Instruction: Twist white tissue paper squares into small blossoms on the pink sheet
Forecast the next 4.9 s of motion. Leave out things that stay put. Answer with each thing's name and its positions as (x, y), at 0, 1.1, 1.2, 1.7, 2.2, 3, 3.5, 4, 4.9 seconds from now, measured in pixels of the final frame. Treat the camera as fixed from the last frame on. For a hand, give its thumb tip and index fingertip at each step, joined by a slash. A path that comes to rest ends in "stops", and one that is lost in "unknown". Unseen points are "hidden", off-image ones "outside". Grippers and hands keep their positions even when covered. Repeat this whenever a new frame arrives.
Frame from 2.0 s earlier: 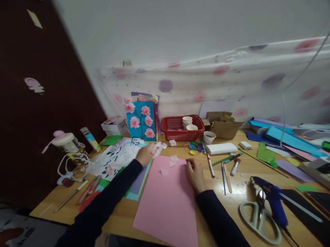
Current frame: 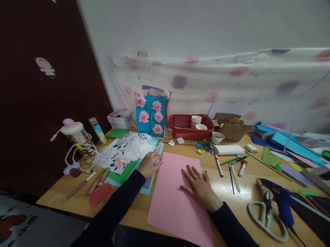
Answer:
pink paper sheet: (179, 194) (191, 198) (191, 201) (190, 198) stops
blue hot glue gun: (281, 198) (281, 198) (281, 198) (281, 198) (281, 198) (281, 198) (281, 198) (285, 193) (296, 179)
left hand: (160, 161)/(162, 159) (180, 169)/(175, 156) (189, 178)/(186, 163) (189, 172)/(185, 160) (184, 173)/(184, 162) (181, 192)/(184, 182) (180, 176)/(182, 170) stops
right hand: (182, 186)/(182, 170) (195, 188)/(194, 172) (195, 188)/(194, 172) (196, 184)/(199, 170) outside/(191, 244) (200, 213)/(201, 192) (313, 240)/outside (276, 193)/(276, 195) (276, 173)/(281, 182)

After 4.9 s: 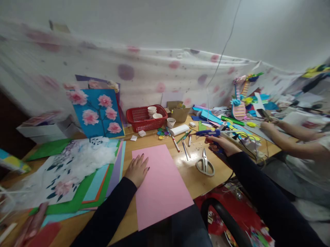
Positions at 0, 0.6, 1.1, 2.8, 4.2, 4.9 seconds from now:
blue hot glue gun: (212, 135) (186, 112) (164, 129) (214, 140) (212, 149) (212, 149)
left hand: (147, 167)/(148, 159) (139, 165)/(130, 154) (140, 165)/(133, 154) (135, 165)/(136, 158) (187, 137)/(185, 133) (191, 138)/(188, 135)
right hand: (205, 135)/(208, 140) (177, 118)/(180, 124) (157, 133)/(164, 138) (208, 139)/(208, 142) (212, 161)/(212, 166) (213, 162)/(212, 167)

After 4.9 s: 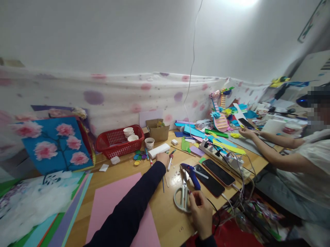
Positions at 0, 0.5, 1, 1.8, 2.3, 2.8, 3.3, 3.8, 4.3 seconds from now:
black marker with teal cap: (171, 154) (164, 155) (172, 244) (150, 223) (129, 233) outside outside outside outside
left hand: (169, 161)/(167, 157) (161, 164)/(160, 166) outside outside outside outside outside outside outside
right hand: (190, 193)/(190, 200) (191, 198)/(194, 190) unknown

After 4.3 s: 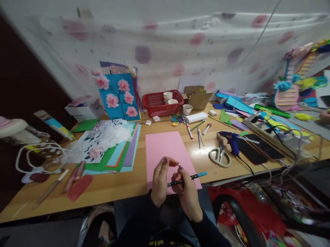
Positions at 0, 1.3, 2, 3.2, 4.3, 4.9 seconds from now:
black marker with teal cap: (188, 178) (210, 170) (218, 137) (192, 137) (202, 135) (205, 135)
left hand: (167, 159)/(176, 166) (192, 179)/(195, 186) (161, 144)/(163, 142) (160, 149)/(163, 143) stops
right hand: (180, 166)/(179, 181) (186, 166)/(196, 176) (214, 131)/(208, 132) (202, 141)/(201, 140) (202, 141)/(203, 139) (204, 140)/(204, 139)

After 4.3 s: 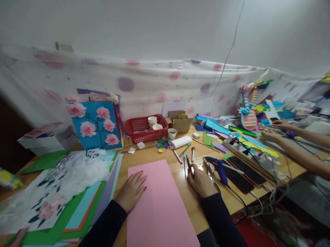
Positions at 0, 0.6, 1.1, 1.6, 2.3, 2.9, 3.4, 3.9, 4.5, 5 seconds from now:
white box of markers: hidden hidden hidden hidden hidden hidden (205, 214) (161, 189) (154, 196) (152, 201)
left hand: (143, 186)/(147, 177) (143, 186)/(148, 177) (143, 185)/(148, 177) (144, 185)/(148, 177) (139, 180)/(137, 171) (139, 179)/(136, 169) (183, 194)/(177, 182) (147, 177)/(147, 166) (143, 175)/(145, 165) (158, 169)/(155, 174)
right hand: (190, 171)/(190, 168) (192, 169)/(192, 167) (197, 171)/(192, 163) (212, 173)/(213, 156) (229, 187)/(231, 175) unknown

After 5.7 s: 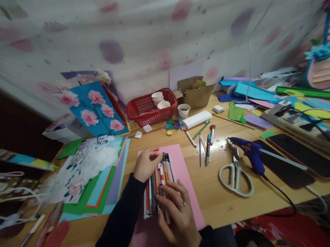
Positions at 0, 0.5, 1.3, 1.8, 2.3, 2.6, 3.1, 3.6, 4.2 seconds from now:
green marker: hidden (172, 178) (172, 178) (172, 178) (172, 178) (170, 181) (157, 167) (120, 202) hidden
left hand: (162, 154)/(163, 158) (160, 148)/(162, 152) (159, 147)/(160, 151) (171, 165)/(169, 163) (167, 161)/(167, 164) (170, 154)/(166, 159) (143, 133)/(152, 145) (131, 161)/(132, 170) (144, 173)/(143, 182)
right hand: (166, 209)/(157, 199) (165, 209)/(156, 202) (164, 223)/(160, 212) (180, 212)/(179, 204) (180, 210)/(174, 201) (170, 218)/(168, 205) (172, 216)/(164, 202) (168, 204)/(166, 202) (176, 201)/(178, 193)

